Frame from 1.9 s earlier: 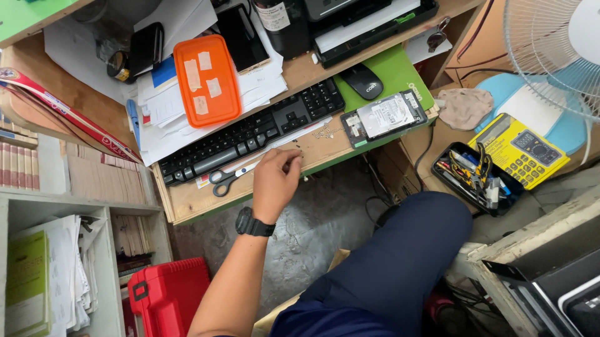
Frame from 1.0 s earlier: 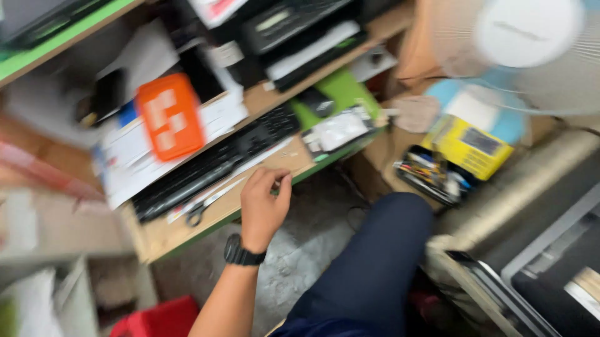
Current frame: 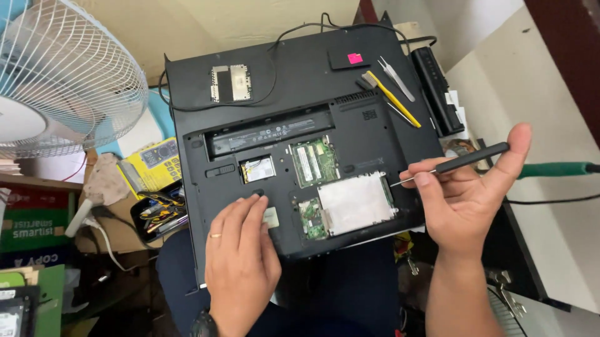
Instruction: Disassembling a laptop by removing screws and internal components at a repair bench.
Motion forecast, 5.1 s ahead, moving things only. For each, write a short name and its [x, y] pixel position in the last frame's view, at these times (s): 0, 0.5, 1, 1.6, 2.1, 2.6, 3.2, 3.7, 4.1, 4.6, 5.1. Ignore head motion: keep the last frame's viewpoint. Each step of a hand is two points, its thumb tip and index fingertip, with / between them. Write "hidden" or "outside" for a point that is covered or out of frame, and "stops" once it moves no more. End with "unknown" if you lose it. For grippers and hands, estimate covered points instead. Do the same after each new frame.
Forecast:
black laptop: [295, 180] [295, 180] [291, 187] [319, 175] [307, 181] [293, 179] [291, 180] [294, 187] stops
black precision screwdriver: [455, 165] [464, 155] [442, 161] [294, 198] [437, 159] [438, 158] [424, 167] [421, 159] [429, 168] [428, 168] [436, 170]
left hand: [259, 226]/[265, 201] [257, 212]/[263, 194] [219, 231]/[212, 213] [203, 249]/[184, 217] [226, 244]/[204, 216] [229, 241]/[205, 215] [229, 241]/[206, 216] [369, 203]/[376, 184] [407, 172]/[412, 172] [412, 171]/[403, 173] [409, 172]/[415, 163]
right hand: [422, 170]/[522, 134] [439, 161]/[521, 126] [414, 169]/[484, 136] [286, 211]/[305, 164] [414, 163]/[482, 127] [414, 164]/[475, 127] [407, 175]/[429, 153] [413, 155]/[423, 142] [418, 154]/[427, 146] [432, 157]/[438, 137] [434, 155]/[442, 135]

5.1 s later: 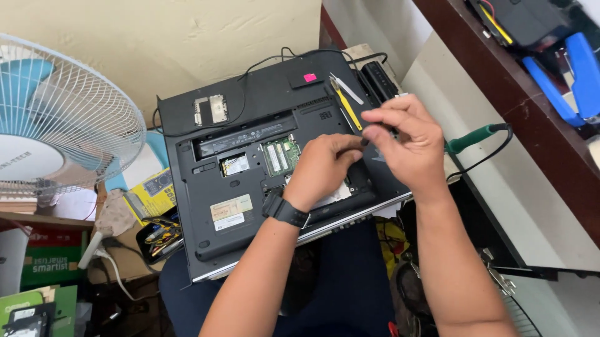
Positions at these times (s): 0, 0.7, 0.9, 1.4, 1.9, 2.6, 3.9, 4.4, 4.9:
black precision screwdriver: [367, 139] [357, 134] [356, 133] [357, 139] [365, 136] [368, 139] [367, 130] hidden hidden
left hand: [361, 152]/[366, 145] [358, 153]/[355, 149] [358, 153]/[354, 149] [353, 153]/[348, 155] [319, 167]/[325, 155] [314, 174]/[319, 165] [329, 162]/[330, 162] [298, 173]/[304, 169] [175, 242]/[175, 234]
right hand: [364, 127]/[365, 110] [397, 188]/[369, 179] [397, 188]/[380, 195] [346, 149]/[353, 140] [358, 150]/[351, 132] [353, 152]/[354, 135] [343, 146]/[352, 124] unknown

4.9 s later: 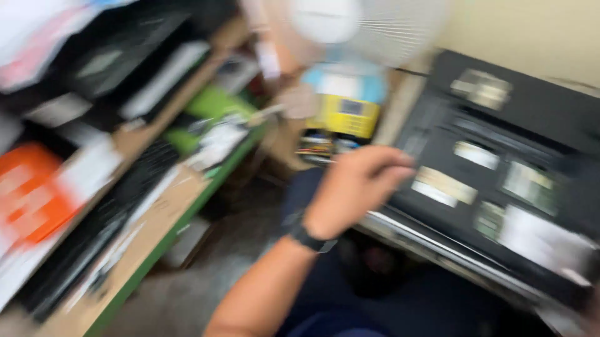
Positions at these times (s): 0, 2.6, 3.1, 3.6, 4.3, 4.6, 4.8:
left hand: [407, 171]/[409, 165] [185, 197]/[183, 198] [186, 188]/[187, 186] [333, 167]/[332, 167] [464, 189]/[465, 177] [436, 191]/[432, 179] [427, 191]/[421, 180]

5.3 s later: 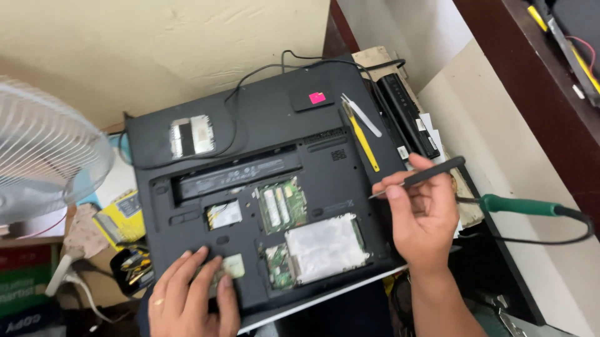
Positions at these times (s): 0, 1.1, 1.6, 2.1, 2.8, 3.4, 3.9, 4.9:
black laptop: [263, 231] [280, 250] [264, 253] [259, 248] stops
black precision screwdriver: [420, 177] [423, 196] [398, 185] [356, 186] [349, 216] [348, 211] [354, 204] [363, 192]
left hand: [225, 271]/[220, 260] outside/[134, 291] [176, 321]/[146, 292] [304, 235]/[309, 215] [346, 201]/[345, 200] [347, 206]/[341, 200] [349, 203]/[354, 193] [328, 192]/[339, 181]
right hand: [394, 186]/[411, 160] [400, 204]/[419, 183] [372, 193]/[386, 172] [346, 200]/[352, 193] [337, 199]/[345, 190] [351, 190]/[342, 187] [360, 185]/[353, 172] [352, 204]/[350, 187]

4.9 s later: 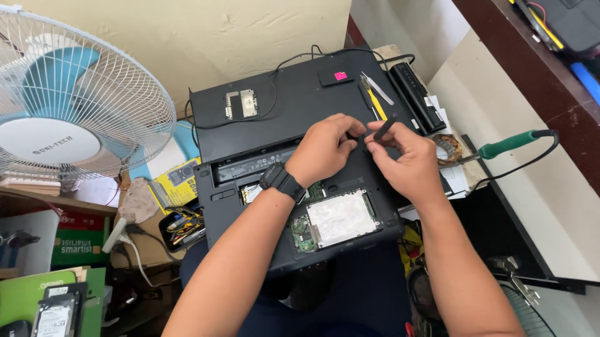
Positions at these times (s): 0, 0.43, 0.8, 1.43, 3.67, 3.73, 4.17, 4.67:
black precision screwdriver: [381, 132] [381, 129] [377, 129] [392, 121] hidden hidden hidden hidden
left hand: [352, 140]/[360, 131] [352, 140]/[360, 130] [353, 142]/[362, 131] [352, 142]/[361, 131] outside outside outside [115, 302]/[120, 296]
right hand: [372, 144]/[370, 127] [371, 142]/[369, 125] [367, 143]/[366, 128] [378, 134]/[381, 115] unknown

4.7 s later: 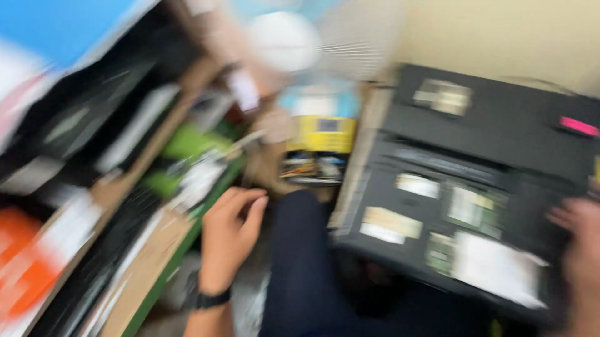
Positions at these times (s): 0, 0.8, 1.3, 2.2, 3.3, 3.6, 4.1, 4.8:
black laptop: [448, 223] [422, 221] [418, 216] [410, 222] [410, 217] [407, 218] [406, 214] [420, 216]
black precision screwdriver: hidden [597, 232] outside outside [585, 231] [573, 229] outside outside
left hand: [263, 201]/[267, 199] [375, 192]/[358, 170] [357, 199]/[341, 162] [350, 204]/[334, 166] [364, 182]/[353, 163] [365, 184]/[359, 168] [365, 180]/[341, 148] [542, 172]/[559, 166]
right hand: [576, 207]/[589, 190] [587, 234]/[578, 215] outside outside [570, 232]/[564, 210] [559, 229]/[552, 210] outside outside

